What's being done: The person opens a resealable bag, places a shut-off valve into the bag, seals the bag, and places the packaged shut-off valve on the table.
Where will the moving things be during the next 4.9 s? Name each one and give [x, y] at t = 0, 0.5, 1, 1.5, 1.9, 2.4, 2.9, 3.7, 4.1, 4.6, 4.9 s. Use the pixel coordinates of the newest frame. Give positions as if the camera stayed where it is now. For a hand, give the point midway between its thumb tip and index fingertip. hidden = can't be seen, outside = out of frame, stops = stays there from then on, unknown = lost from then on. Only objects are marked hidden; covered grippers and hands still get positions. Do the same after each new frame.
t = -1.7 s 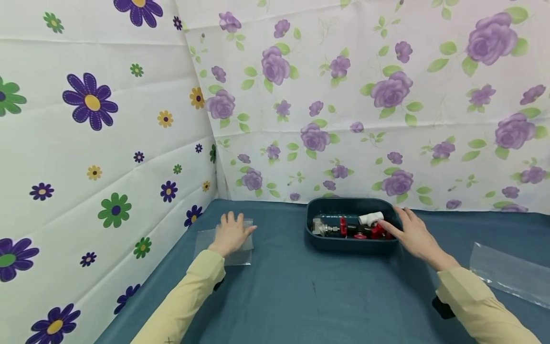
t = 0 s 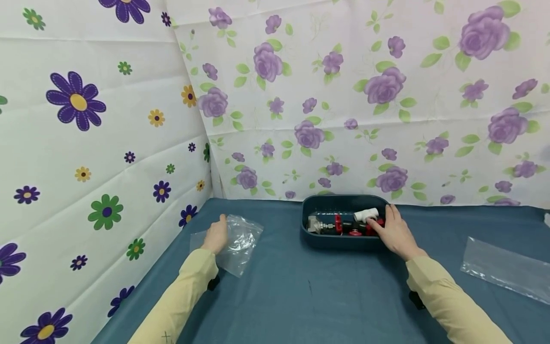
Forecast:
clear resealable plastic bag: [236, 244] [245, 232] [260, 223] [277, 211] [296, 213] [314, 220] [328, 224] [356, 235] [362, 237] stops
left hand: [222, 224] [232, 213] [246, 202] [262, 196] [280, 199] [296, 205] [309, 209] [336, 219] [341, 222] stops

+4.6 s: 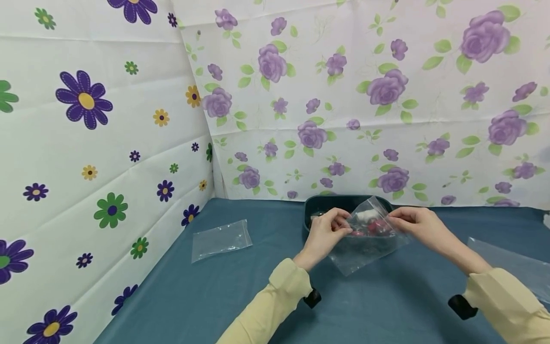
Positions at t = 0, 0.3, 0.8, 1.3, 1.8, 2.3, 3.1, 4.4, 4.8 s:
clear resealable plastic bag: [367, 236] [368, 237] [372, 232] [371, 232] [367, 240] [369, 241] [364, 242] [362, 243] [359, 244]
left hand: [346, 222] [346, 224] [344, 215] [368, 223] [362, 226] [366, 244] [364, 225] [343, 234] [339, 235]
right hand: [380, 218] [381, 217] [384, 216] [376, 219] [371, 222] [377, 215] [375, 216] [373, 212] [369, 216]

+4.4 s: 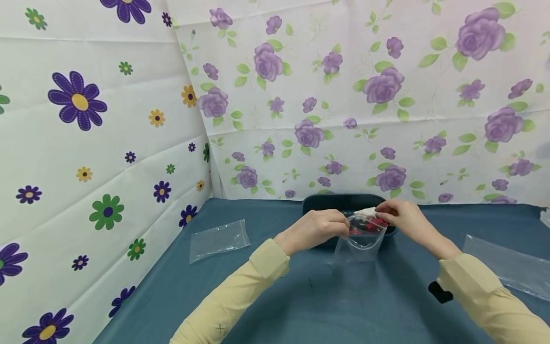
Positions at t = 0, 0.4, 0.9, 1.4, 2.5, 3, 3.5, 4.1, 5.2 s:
white shut-off valve with red handwheel: [370, 218] [370, 218] [370, 218] [368, 216] [371, 208] [382, 202] [381, 195] [376, 188] [380, 210]
right hand: [370, 210] [366, 215] [365, 219] [364, 222] [365, 208] [375, 198] [375, 190] [380, 174] [381, 193]

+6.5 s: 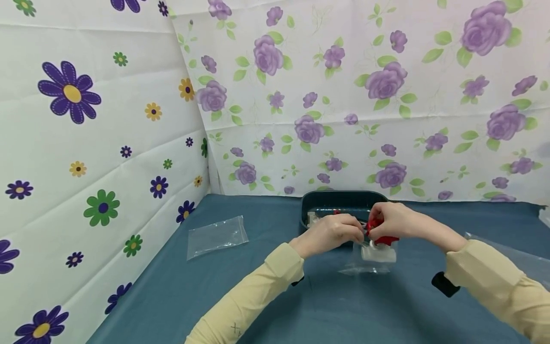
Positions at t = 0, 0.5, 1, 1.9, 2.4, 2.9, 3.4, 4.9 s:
white shut-off valve with red handwheel: [380, 244] [375, 252] [374, 257] [374, 256] [375, 256] [374, 257] stops
left hand: [354, 239] [353, 245] [354, 247] [354, 245] [355, 245] [354, 245] [356, 245] [357, 250]
right hand: [364, 227] [360, 236] [362, 233] [384, 245] [382, 250] [386, 253] [383, 250] [381, 239]

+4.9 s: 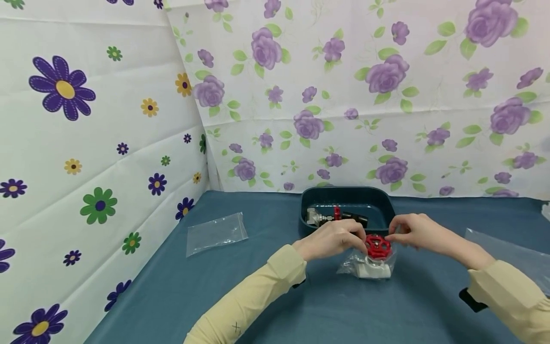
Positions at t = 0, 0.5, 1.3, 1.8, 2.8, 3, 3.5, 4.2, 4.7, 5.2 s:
clear resealable plastic bag: [368, 259] [367, 256] [368, 244] [370, 245] [374, 249] [374, 249] stops
left hand: [357, 247] [354, 242] [348, 228] [350, 230] [356, 240] [356, 239] [356, 231] [357, 224] [353, 222] [354, 229]
right hand: [381, 236] [385, 236] [388, 223] [392, 223] [397, 228] stops

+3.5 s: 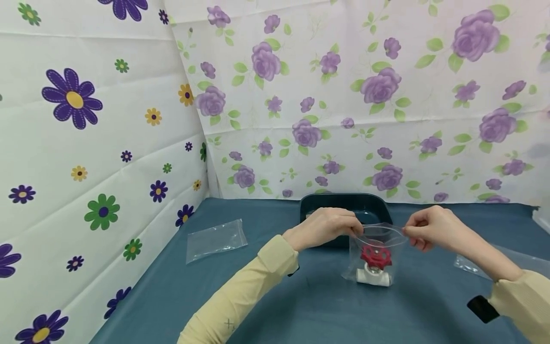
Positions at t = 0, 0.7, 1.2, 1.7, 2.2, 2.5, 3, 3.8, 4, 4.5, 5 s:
right hand: [396, 231] [395, 233] [394, 232] [395, 233] [398, 235] [398, 236] [382, 218] [360, 236] stops

